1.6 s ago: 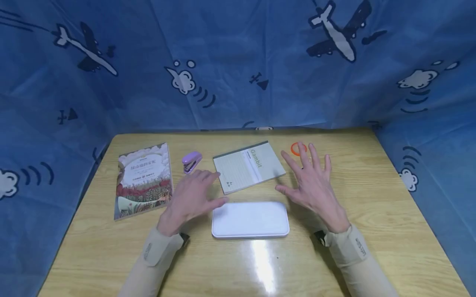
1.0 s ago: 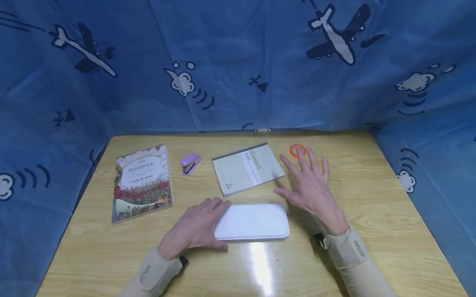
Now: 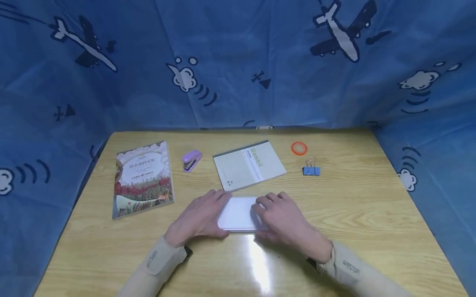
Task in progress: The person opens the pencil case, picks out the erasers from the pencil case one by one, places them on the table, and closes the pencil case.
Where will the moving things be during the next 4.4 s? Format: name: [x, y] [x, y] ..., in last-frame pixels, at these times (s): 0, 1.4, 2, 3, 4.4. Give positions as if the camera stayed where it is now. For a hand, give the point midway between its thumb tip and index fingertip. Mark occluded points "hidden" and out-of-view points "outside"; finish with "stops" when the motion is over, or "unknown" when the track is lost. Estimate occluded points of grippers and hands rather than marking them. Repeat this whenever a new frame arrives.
white pencil case: [251, 214] [251, 210] [250, 211] [252, 201] [252, 197]
right hand: [256, 217] [256, 214] [256, 212] [256, 172] [235, 202]

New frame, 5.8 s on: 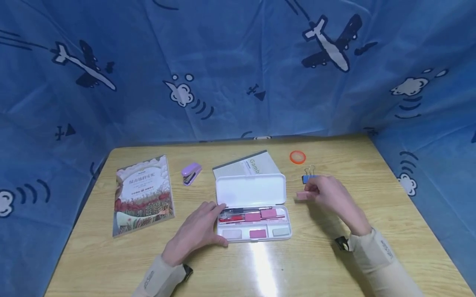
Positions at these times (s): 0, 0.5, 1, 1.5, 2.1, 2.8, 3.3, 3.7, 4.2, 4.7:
dark pink eraser: [253, 217] [253, 217] [253, 217] [253, 217] [251, 217] [254, 215] [281, 200] [307, 197] [332, 198] [332, 198]
right hand: [302, 193] [300, 195] [298, 191] [264, 207] [255, 214] [256, 211] [283, 198] [308, 195] [331, 196] [329, 194]

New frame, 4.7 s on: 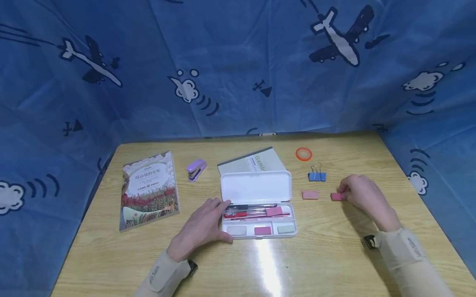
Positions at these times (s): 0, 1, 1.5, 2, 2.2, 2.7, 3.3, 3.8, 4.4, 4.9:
pink eraser: [274, 211] [274, 211] [274, 211] [273, 212] [273, 212] [274, 214] [283, 209] [306, 207] [316, 213] [315, 213]
right hand: [335, 192] [319, 186] [286, 197] [275, 207] [274, 207] [275, 209] [288, 205] [308, 204] [315, 210] [313, 208]

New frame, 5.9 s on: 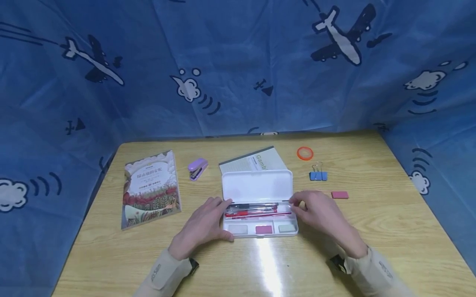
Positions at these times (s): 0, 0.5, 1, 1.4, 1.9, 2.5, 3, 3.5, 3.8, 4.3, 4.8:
white eraser: [238, 229] [238, 229] [238, 229] [237, 229] [238, 229] [249, 221] [294, 208] [344, 212] stops
right hand: [289, 203] [257, 217] [246, 228] [244, 227] [244, 227] [255, 216] [299, 204] [343, 207] [346, 210] [345, 208] [339, 202]

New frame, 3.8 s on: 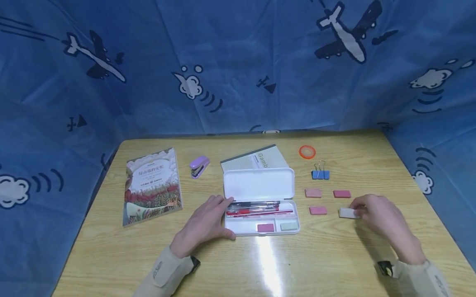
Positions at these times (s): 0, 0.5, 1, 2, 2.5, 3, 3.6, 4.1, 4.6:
pink eraser: [266, 228] [266, 228] [266, 228] [266, 228] [265, 228] [265, 228] [272, 221] [315, 223] [326, 233]
right hand: [348, 209] [347, 207] [341, 201] [272, 215] [264, 228] [265, 224] [271, 219] [312, 220] [321, 228]

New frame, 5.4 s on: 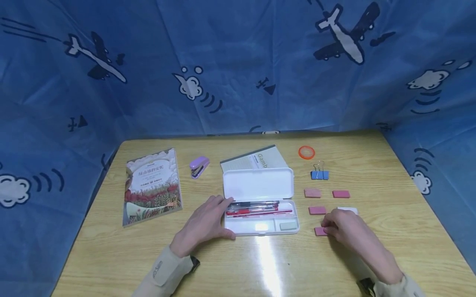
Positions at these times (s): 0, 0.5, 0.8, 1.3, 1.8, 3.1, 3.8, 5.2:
pale green eraser: [288, 226] [288, 226] [288, 226] [288, 226] [288, 225] [316, 218] [356, 232] [349, 231]
right hand: [319, 226] [315, 219] [301, 215] [288, 219] [293, 222] [314, 213] [350, 226] [306, 192]

